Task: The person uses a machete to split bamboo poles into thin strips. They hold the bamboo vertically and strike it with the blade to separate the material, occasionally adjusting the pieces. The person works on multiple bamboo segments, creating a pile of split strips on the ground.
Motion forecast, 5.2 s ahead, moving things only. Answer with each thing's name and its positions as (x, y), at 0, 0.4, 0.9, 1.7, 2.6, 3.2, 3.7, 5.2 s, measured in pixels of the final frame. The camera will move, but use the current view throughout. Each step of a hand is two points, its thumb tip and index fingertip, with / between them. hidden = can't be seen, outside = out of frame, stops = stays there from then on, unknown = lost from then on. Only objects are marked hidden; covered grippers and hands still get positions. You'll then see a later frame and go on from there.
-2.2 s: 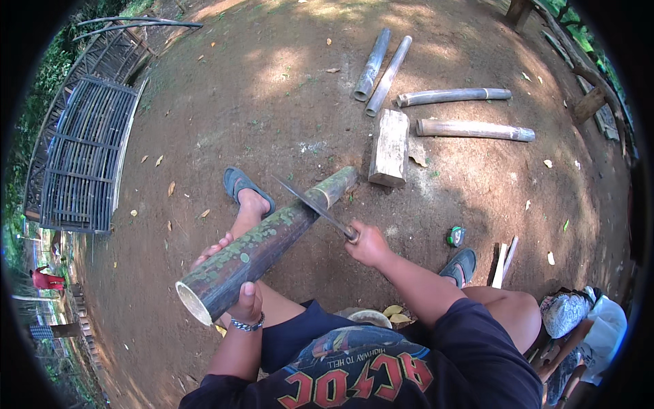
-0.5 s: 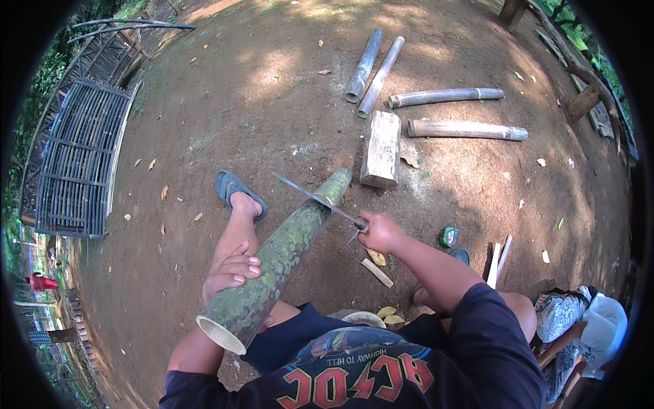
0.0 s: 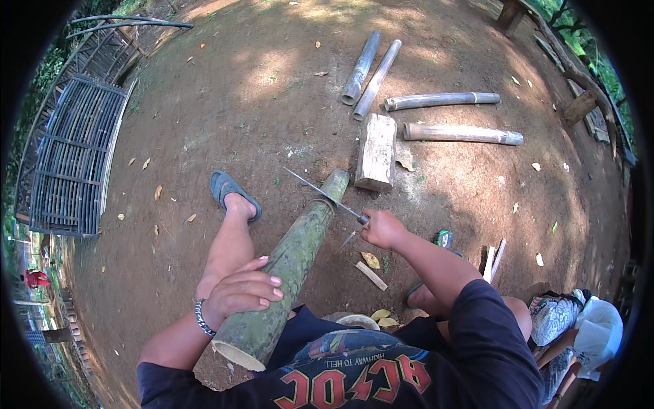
thick mossy green bamboo pole: (289, 261) (281, 261) (247, 242) (268, 259) (283, 266) (260, 147) (276, 140) (285, 175)
machete with perforated blade and wooden handle: (335, 201) (363, 186) (301, 197) (316, 218) (324, 217) (387, 161) (357, 173) (367, 207)
left hand: (262, 312)/(264, 306) (262, 320)/(232, 289) (225, 268)/(193, 240) (268, 323)/(218, 281) (276, 330)/(252, 304) (251, 135)/(223, 111) (265, 89)/(204, 101) (246, 156)/(190, 138)
right hand: (363, 238)/(367, 228) (371, 226)/(376, 223) (339, 237)/(342, 226) (351, 242)/(354, 233) (362, 234)/(365, 223) (383, 206)/(388, 201) (356, 227)/(366, 212) (358, 247)/(365, 243)

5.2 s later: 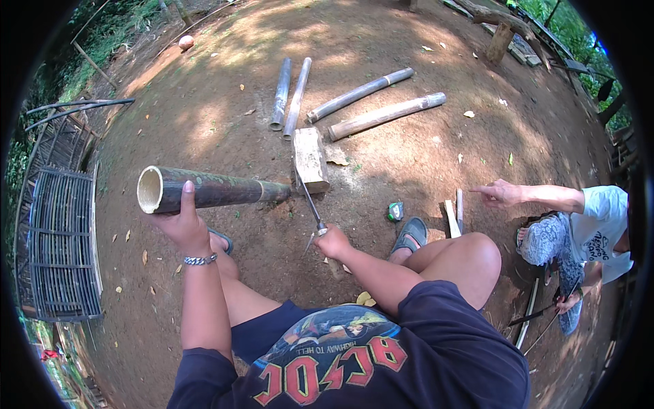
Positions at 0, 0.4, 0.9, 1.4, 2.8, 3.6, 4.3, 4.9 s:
thick mossy green bamboo pole: (217, 190) (215, 188) (203, 171) (206, 179) (232, 181) (225, 168) (203, 192) (216, 178)
machete with perforated blade and wooden handle: (312, 207) (314, 224) (326, 240) (328, 245) stops
pale wooden block: (311, 160) (311, 160) (311, 160) (309, 155) (495, 206) hidden hidden hidden
left hand: (187, 184)/(152, 184) (190, 176)/(138, 181) (171, 163)/(131, 169) (150, 172)/(128, 165) (157, 148)/(128, 146) (161, 121)/(144, 127) (139, 196)/(125, 188) (186, 186)/(149, 183)
right hand: (315, 242)/(321, 237) (328, 254)/(335, 242) (325, 250)/(345, 235) (300, 186)/(325, 158) (442, 244)/(455, 232) (467, 191)/(479, 177) (349, 278)/(354, 259) (351, 270)/(356, 257)

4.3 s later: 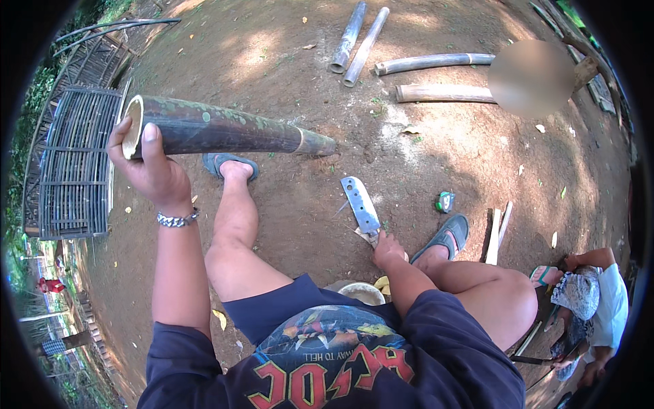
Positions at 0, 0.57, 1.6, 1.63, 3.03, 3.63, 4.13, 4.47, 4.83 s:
thick mossy green bamboo pole: (233, 131) (255, 113) (342, 83) (342, 84) (309, 136) (303, 188) (300, 209) (293, 211) (294, 206)
machete with perforated blade and wooden handle: (365, 214) (366, 214) (485, 152) (483, 153) (375, 138) (332, 204) (310, 233) (302, 235) (305, 230)
left hand: (141, 130)/(126, 117) (203, 126)/(151, 114) (378, 35)/outside (377, 33)/outside (353, 185)/(293, 85) (341, 222)/(264, 154) (339, 237)/(266, 181) (338, 237)/(247, 185) (340, 234)/(258, 177)
right hand: (375, 255)/(385, 236) (379, 247)/(388, 235) (458, 232)/(463, 212) (457, 234)/(461, 213) (399, 310)/(410, 258) (383, 346)/(398, 294) (380, 361)/(395, 309) (375, 361)/(388, 308) (372, 360)/(385, 308)

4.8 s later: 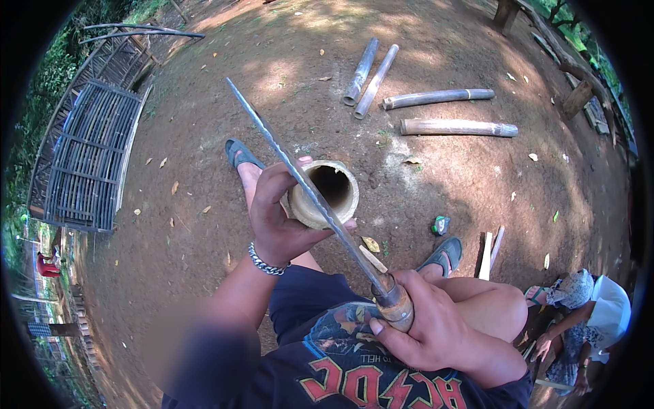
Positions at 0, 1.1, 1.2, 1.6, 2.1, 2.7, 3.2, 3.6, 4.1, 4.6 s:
thick mossy green bamboo pole: (324, 195) (336, 193) (336, 192) (341, 180) (317, 127) stops
machete with perforated blade and wooden handle: (329, 215) (330, 221) (330, 220) (349, 200) (381, 149) (405, 123) (395, 127) (396, 140) (383, 125) (382, 125)
left hand: (352, 225)/(301, 172) (356, 225)/(314, 172) (356, 225)/(312, 171) (356, 214)/(312, 152) (201, 117)/(157, 13) (527, 37)/outside (528, 71)/outside (491, 112)/(498, 20) (496, 108)/(511, 2) (513, 82)/outside
right hand: (375, 326)/(386, 279) (380, 327)/(395, 280) (379, 327)/(394, 279) (391, 312)/(404, 267) (413, 263)/(422, 225) (430, 221)/(431, 194) (427, 219)/(426, 190) (419, 220)/(421, 189) (408, 218)/(409, 186) (408, 208)/(414, 173)

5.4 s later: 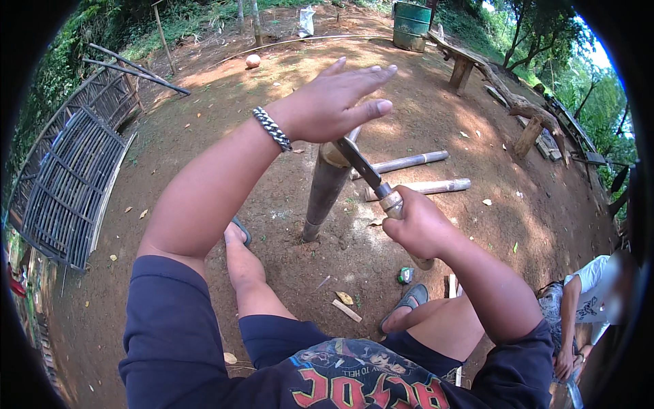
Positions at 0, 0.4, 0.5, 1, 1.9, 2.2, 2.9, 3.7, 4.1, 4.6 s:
thick mossy green bamboo pole: (326, 189) (326, 189) (326, 189) (326, 189) (326, 189) (326, 189) (326, 189) (326, 189) (353, 171) (365, 163)
machete with perforated blade and wooden handle: (366, 171) (360, 170) (357, 178) (355, 178) (375, 169) (362, 172) (377, 187) (357, 178) (381, 171) (396, 160)
left hand: (382, 114)/(387, 75) (409, 110)/(404, 62) (407, 132)/(402, 84) (411, 130)/(409, 74) (388, 122)/(379, 96) (379, 106)/(371, 79) (390, 113)/(380, 88) (343, 65)/(352, 60) (335, 133)/(341, 121) (356, 124)/(355, 111)
right hand: (389, 224)/(396, 201) (384, 230)/(384, 215) (377, 233)/(378, 215) (375, 231)/(375, 212) (394, 222)/(398, 204) (383, 225)/(381, 210) (399, 239)/(405, 211) (375, 237)/(371, 221) (400, 222)/(400, 204) (412, 206)/(416, 187)

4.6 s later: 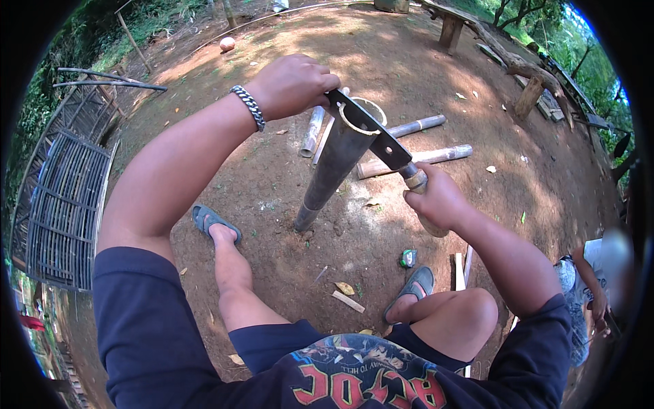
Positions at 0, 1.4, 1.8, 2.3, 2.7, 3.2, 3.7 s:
thick mossy green bamboo pole: (335, 164) (296, 157) (298, 154) (289, 146) (302, 148) (288, 160) (263, 152)
machete with perforated blade and wooden handle: (383, 143) (323, 153) (324, 156) (312, 154) (328, 154) (305, 183) (287, 196)
left hand: (327, 104)/(323, 88) (267, 129)/(273, 104) (272, 129)/(277, 109) (265, 132)/(268, 115) (276, 130)/(278, 114) (266, 137)/(271, 122) (242, 130)/(247, 106)
right hand: (407, 198)/(411, 172) (351, 204)/(352, 189) (345, 204)/(345, 188) (337, 199)/(338, 187) (352, 192)/(355, 172) (323, 239)/(322, 212) (299, 246)/(304, 202)

